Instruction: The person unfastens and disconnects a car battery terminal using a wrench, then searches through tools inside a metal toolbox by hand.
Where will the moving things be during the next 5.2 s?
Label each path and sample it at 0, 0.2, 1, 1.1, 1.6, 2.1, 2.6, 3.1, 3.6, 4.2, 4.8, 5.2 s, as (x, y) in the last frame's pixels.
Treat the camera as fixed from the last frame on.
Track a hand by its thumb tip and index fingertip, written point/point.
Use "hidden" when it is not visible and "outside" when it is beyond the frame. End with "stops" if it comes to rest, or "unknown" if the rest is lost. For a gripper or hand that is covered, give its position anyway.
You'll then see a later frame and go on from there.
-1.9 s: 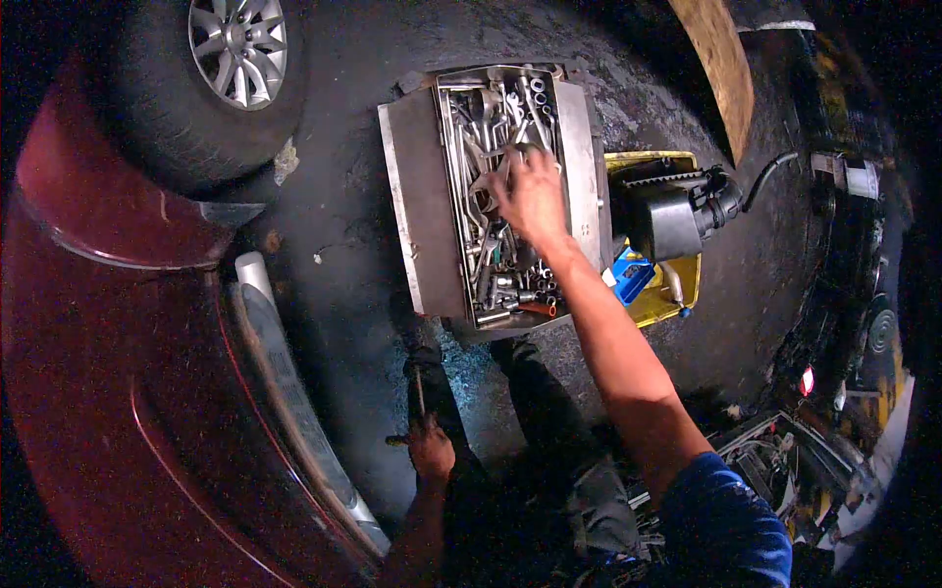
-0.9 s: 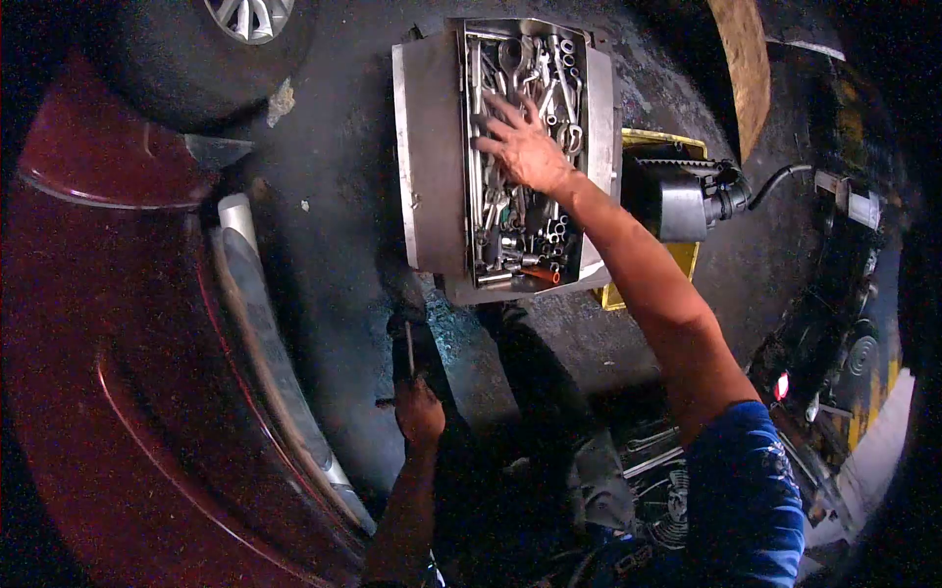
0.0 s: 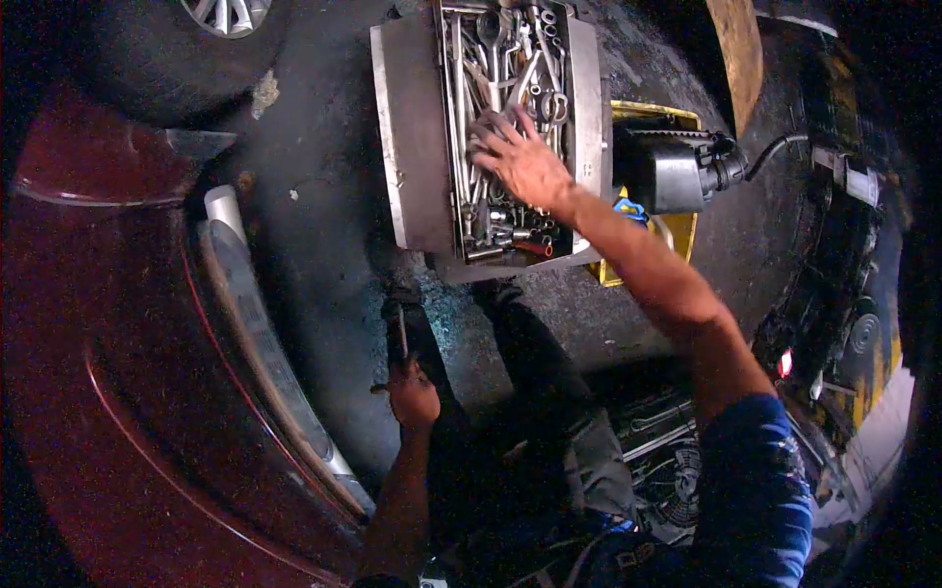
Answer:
socket wrench with long extension bar: (403, 345) (407, 346) (409, 344) (408, 347) (409, 347) (410, 344) (408, 347) (411, 344) (409, 343) (407, 345) (407, 345) (442, 332)
long steel bar handle: (459, 125) (459, 125) (468, 125) (494, 128) (549, 102) (559, 125) stops
silver locking pliers: (492, 103) (492, 103) (492, 103) (492, 103) (492, 103) (493, 109) (506, 85) (507, 91) (510, 108) (507, 119) (515, 133) (515, 133)
left hand: (417, 372)/(412, 361) (418, 372)/(415, 358) (419, 372)/(414, 359) (418, 373)/(413, 361) (419, 370)/(414, 358) (420, 369)/(417, 356) (419, 374)/(416, 360) (423, 371)/(416, 358) (421, 368)/(417, 355) (418, 370)/(415, 357) (419, 367)/(414, 354) (461, 367)/(449, 353)
right hand: (495, 168)/(482, 151) (485, 195)/(492, 171) (458, 163)/(476, 161) (489, 149)/(496, 156) (556, 152)/(567, 133) (467, 143)/(459, 108) (515, 149)/(495, 121) (496, 164)/(475, 146) (518, 175)/(490, 168) (490, 204)/(483, 185) (517, 224)/(500, 210) (493, 362)/(492, 346)

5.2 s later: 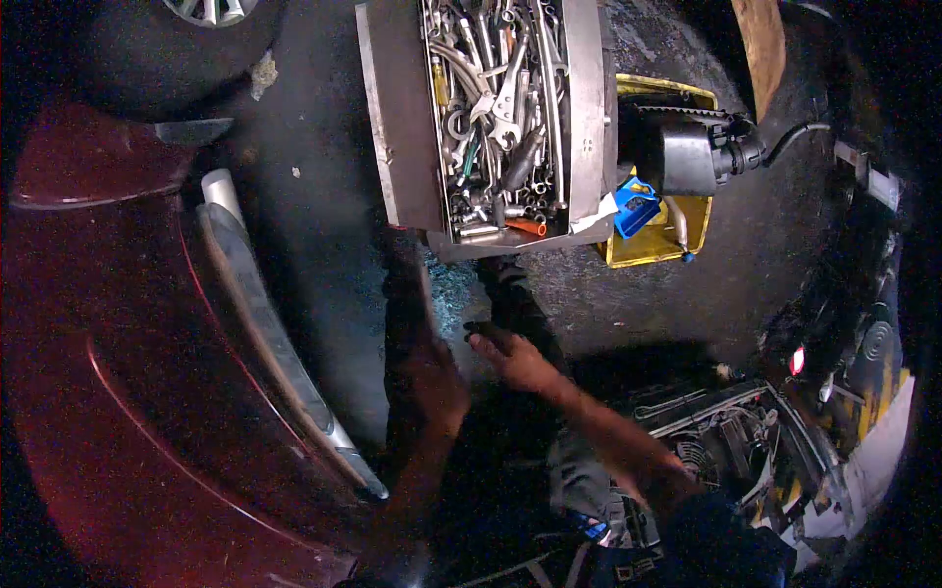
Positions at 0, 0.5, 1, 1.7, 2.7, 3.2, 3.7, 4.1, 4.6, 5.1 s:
socket wrench with long extension bar: (428, 312) (573, 323) (566, 322) (574, 313) (568, 315) (564, 314) (565, 310) (557, 313) stops
silver locking pliers: (503, 106) (503, 106) (501, 102) (490, 91) (460, 66) (495, 18) (505, 53) stops
black-handled ratchet: (520, 162) (520, 162) (520, 162) (520, 162) (520, 162) (520, 162) (520, 162) (520, 163) (480, 187) (468, 55)
left hand: (446, 349)/(435, 333) (529, 214)/(496, 203) (549, 129)/(462, 109) (533, 111)/(449, 83) (489, 97)/(460, 84) (527, 48)/(477, 27) (514, 149)/(479, 139) (525, 185)/(484, 153) (480, 215)/(460, 216) (471, 83)/(448, 81)
right hand: (474, 345)/(478, 328) (553, 342)/(539, 342) (547, 342)/(545, 348) (554, 338)/(555, 340) (546, 342)/(545, 342) (546, 340)/(540, 341) (546, 338)/(538, 336) (540, 341)/(535, 337) (537, 344)/(533, 339) (536, 348)/(533, 340)

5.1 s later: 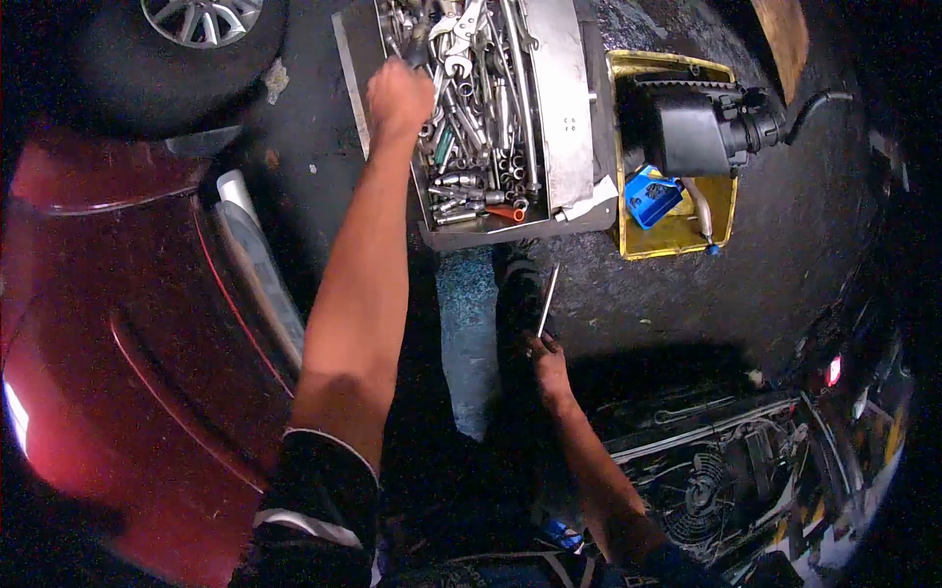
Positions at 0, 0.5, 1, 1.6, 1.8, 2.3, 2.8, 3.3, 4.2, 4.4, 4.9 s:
left hand: (423, 73)/(404, 75) (486, 166)/(485, 155) (475, 190)/(470, 162) (455, 217)/(460, 195) (448, 217)/(448, 198) (436, 215)/(430, 191) (432, 213)/(427, 190) (446, 219)/(443, 194) (496, 195)/(486, 188) (498, 183)/(485, 177) (545, 164)/(519, 165)

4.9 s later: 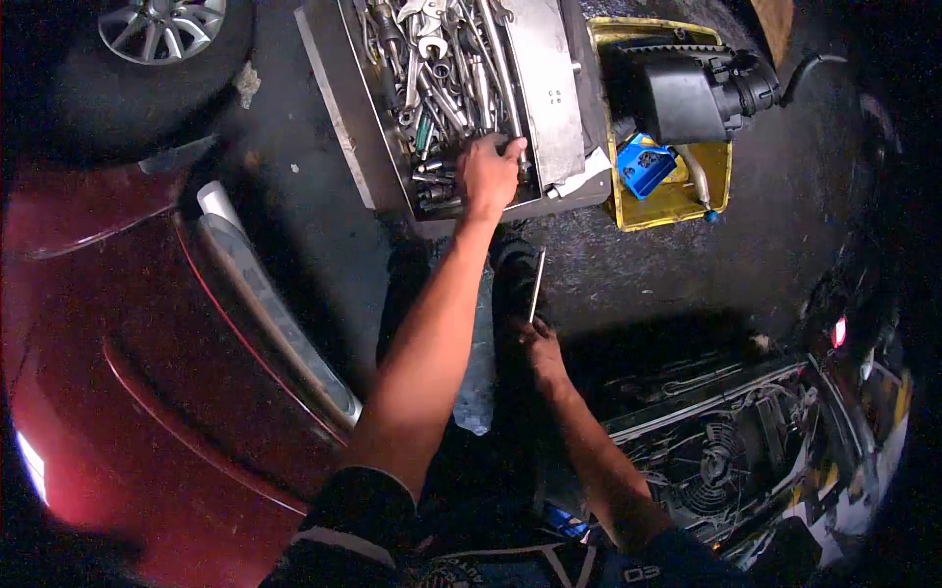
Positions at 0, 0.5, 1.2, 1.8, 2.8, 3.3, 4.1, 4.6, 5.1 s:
socket wrench with long extension bar: (536, 294) (534, 296) (534, 293) (532, 292) (489, 306) (472, 312) (449, 304) stops
long steel bar handle: (503, 73) (499, 60) (377, 55) (389, 47) (457, 109) stops
left hand: (531, 140)/(504, 144) (532, 106)/(501, 113) (405, 126)/(394, 136) (436, 114)/(400, 84) (425, 137)/(444, 118) (506, 183)/(512, 156) (508, 183)/(510, 162) (520, 203)/(527, 166) (503, 198)/(504, 164)
right hand: (516, 326)/(515, 323) (514, 322)/(511, 324) (519, 327)/(512, 321) (514, 327)/(509, 320) (465, 322)/(456, 321) (448, 326)/(445, 323) (428, 319)/(424, 314) stops

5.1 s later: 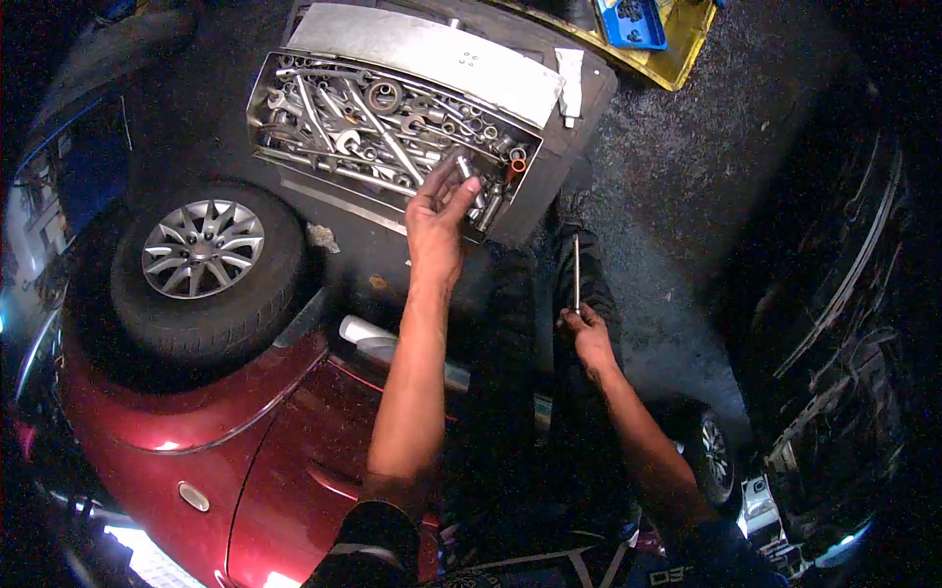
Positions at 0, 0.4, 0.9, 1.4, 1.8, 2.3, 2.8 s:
chrome deep socket: (468, 173) (469, 173) (453, 169) (459, 162) (440, 205) hidden hidden
left hand: (477, 183)/(461, 155) (485, 183)/(473, 166) (470, 175)/(463, 170) (466, 164)/(454, 157) (446, 207)/(429, 198) (465, 218)/(450, 204) (463, 216)/(455, 193)

